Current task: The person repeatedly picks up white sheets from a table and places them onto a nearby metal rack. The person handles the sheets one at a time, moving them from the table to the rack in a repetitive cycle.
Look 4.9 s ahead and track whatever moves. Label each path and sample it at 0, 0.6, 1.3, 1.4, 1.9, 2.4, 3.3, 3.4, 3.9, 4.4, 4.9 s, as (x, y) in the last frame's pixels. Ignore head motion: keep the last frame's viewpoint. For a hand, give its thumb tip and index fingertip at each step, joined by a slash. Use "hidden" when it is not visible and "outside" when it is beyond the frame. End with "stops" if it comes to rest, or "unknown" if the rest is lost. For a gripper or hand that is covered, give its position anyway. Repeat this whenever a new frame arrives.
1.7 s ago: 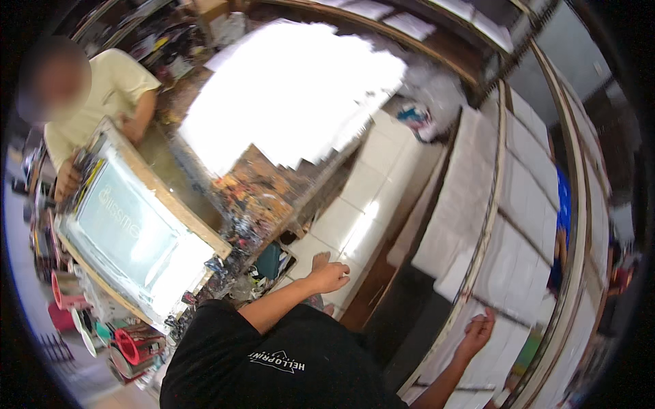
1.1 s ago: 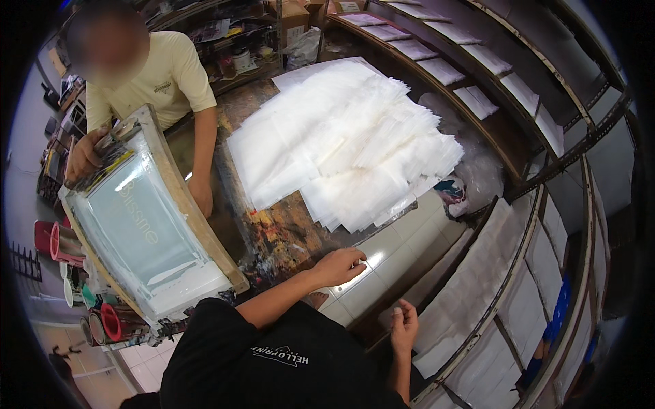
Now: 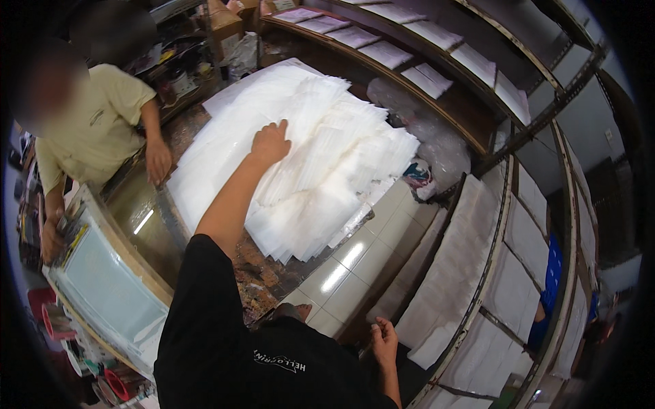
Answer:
white printed plastic sheet: (244, 125) (329, 117) (430, 389) (433, 402) outside outside hidden hidden hidden outside outside
left hand: (286, 143)/(281, 126) (299, 144)/(300, 138) (373, 394)/(388, 395) (369, 405)/(383, 405) (319, 374)/(322, 369) (283, 357)/(284, 351) (287, 353)/(286, 347) (284, 352)/(283, 345) (279, 359)/(278, 353) stops
right hand: (375, 325)/(376, 319) (371, 322)/(374, 314) (406, 386)/(407, 381) outside/(416, 407) outside outside outside outside (325, 403)/(327, 397) (329, 398)/(333, 391) outside

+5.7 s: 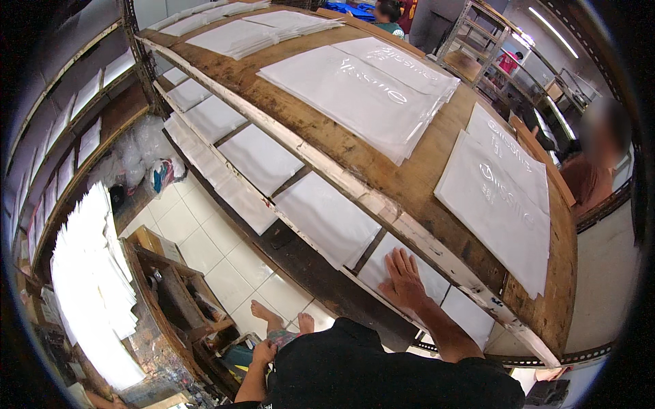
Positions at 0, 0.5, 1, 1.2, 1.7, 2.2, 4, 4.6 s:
white printed plastic sheet: hidden hidden hidden hidden hidden hidden (71, 283) (149, 215)
left hand: (275, 345)/(271, 345) (276, 335)/(272, 334) (261, 312)/(258, 311) (243, 297)/(241, 296) (175, 288)/(174, 285) (164, 273)/(164, 270) (68, 303)/(70, 305) (169, 240)/(169, 233)
right hand: (381, 286)/(389, 258) (381, 286)/(389, 259) (333, 259)/(327, 241) (272, 272)/(262, 263) (211, 276)/(202, 266) (203, 282)/(199, 272) (203, 276)/(202, 268) (176, 237)/(176, 212)

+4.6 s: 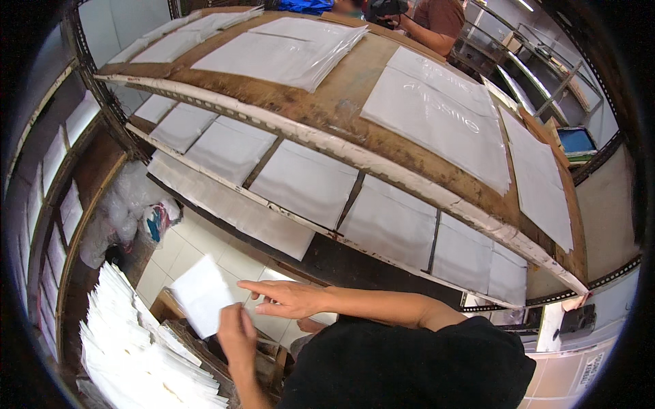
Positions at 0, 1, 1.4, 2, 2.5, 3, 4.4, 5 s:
white printed plastic sheet: (203, 294) (456, 263) (462, 252) (398, 180) stops
left hand: (241, 313)/(239, 306) (365, 301)/(362, 293) (353, 322)/(348, 319) (350, 316)/(346, 312) (347, 327)/(341, 324) (341, 327)/(335, 325) (233, 351)/(226, 349) outside
right hand: (258, 311)/(240, 282) (483, 266)/(483, 268) (484, 274)/(488, 268) (483, 265)/(488, 253) (410, 275)/(411, 253) (412, 267)/(415, 255) (275, 325)/(264, 320) (266, 322)/(257, 316)

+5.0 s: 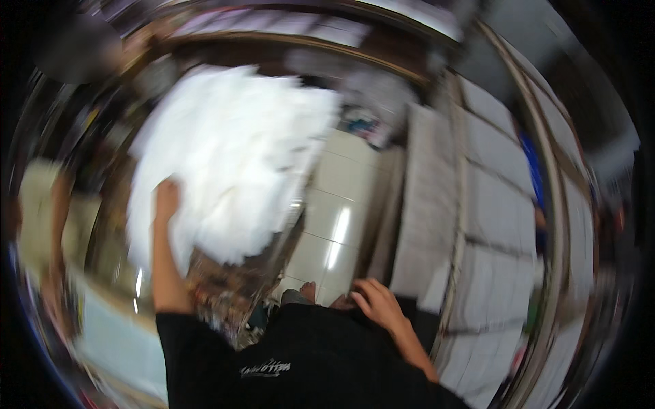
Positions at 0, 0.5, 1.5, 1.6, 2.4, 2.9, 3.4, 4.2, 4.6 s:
white printed plastic sheet: (172, 151) (301, 176) (519, 332) (519, 341) (507, 352) (508, 345) hidden hidden hidden
left hand: (169, 190)/(167, 188) (295, 218)/(301, 207) (328, 306)/(329, 300) (319, 316)/(318, 311) (315, 328)/(312, 326) (319, 325)/(317, 321) (334, 300)/(332, 293) (340, 260)/(342, 253) (349, 270)/(351, 264)
right hand: (353, 295)/(353, 284) (356, 268)/(363, 241) (512, 371)/(515, 369) (509, 375)/(511, 374) (499, 380)/(500, 382) (505, 371)/(508, 372) (490, 283)/(494, 274) (434, 286)/(438, 278) (490, 344)/(498, 346)

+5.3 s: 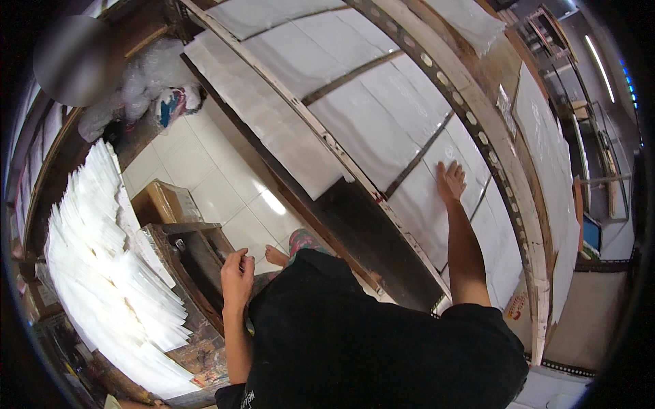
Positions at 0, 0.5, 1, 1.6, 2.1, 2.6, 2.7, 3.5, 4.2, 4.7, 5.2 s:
white printed plastic sheet: hidden hidden hidden hidden hidden hidden hidden (85, 335) (59, 271) (120, 198) (334, 151)
left hand: (250, 259)/(246, 251) (241, 260)/(236, 253) (220, 259)/(215, 253) (190, 304)/(185, 299) (174, 300)/(173, 294) (170, 284)/(167, 276) (173, 283)/(170, 276) (80, 298)/(76, 299) (66, 299)/(63, 300) (158, 225)/(155, 214) (335, 241)/(338, 224)
right hand: (438, 165)/(455, 163) (442, 151)/(448, 150) (326, 94)/(322, 85) (226, 244)/(221, 239) (230, 259)/(224, 249) (245, 255)/(239, 245) (246, 252)/(240, 241) (258, 232)/(254, 225) (282, 234)/(281, 226) (202, 224)/(195, 197) (368, 162)/(363, 160)

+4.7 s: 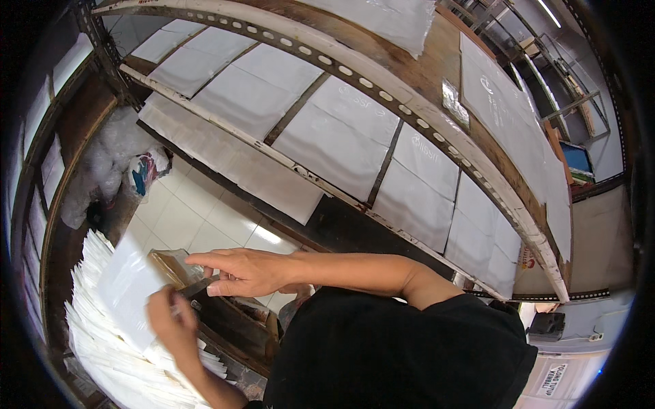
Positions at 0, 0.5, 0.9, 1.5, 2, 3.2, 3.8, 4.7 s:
white printed plastic sheet: (129, 286) (307, 181) (411, 154) (424, 157) (424, 156) hidden hidden hidden
white printed plastic sheet: hidden hidden hidden hidden hidden hidden outside (100, 367)
left hand: (172, 299)/(166, 290) (336, 262)/(333, 247) (309, 262)/(303, 257) (306, 283)/(301, 281) (305, 285)/(300, 283) (208, 362)/(201, 359) (158, 391)/(154, 393) (122, 390)/(117, 389)
right hand: (214, 288)/(198, 265) (342, 181)/(337, 180) (456, 169)/(457, 174) (457, 181)/(458, 179) (458, 179)/(462, 175) (281, 248)/(278, 245) (257, 254)/(254, 249) (263, 274)/(261, 267)

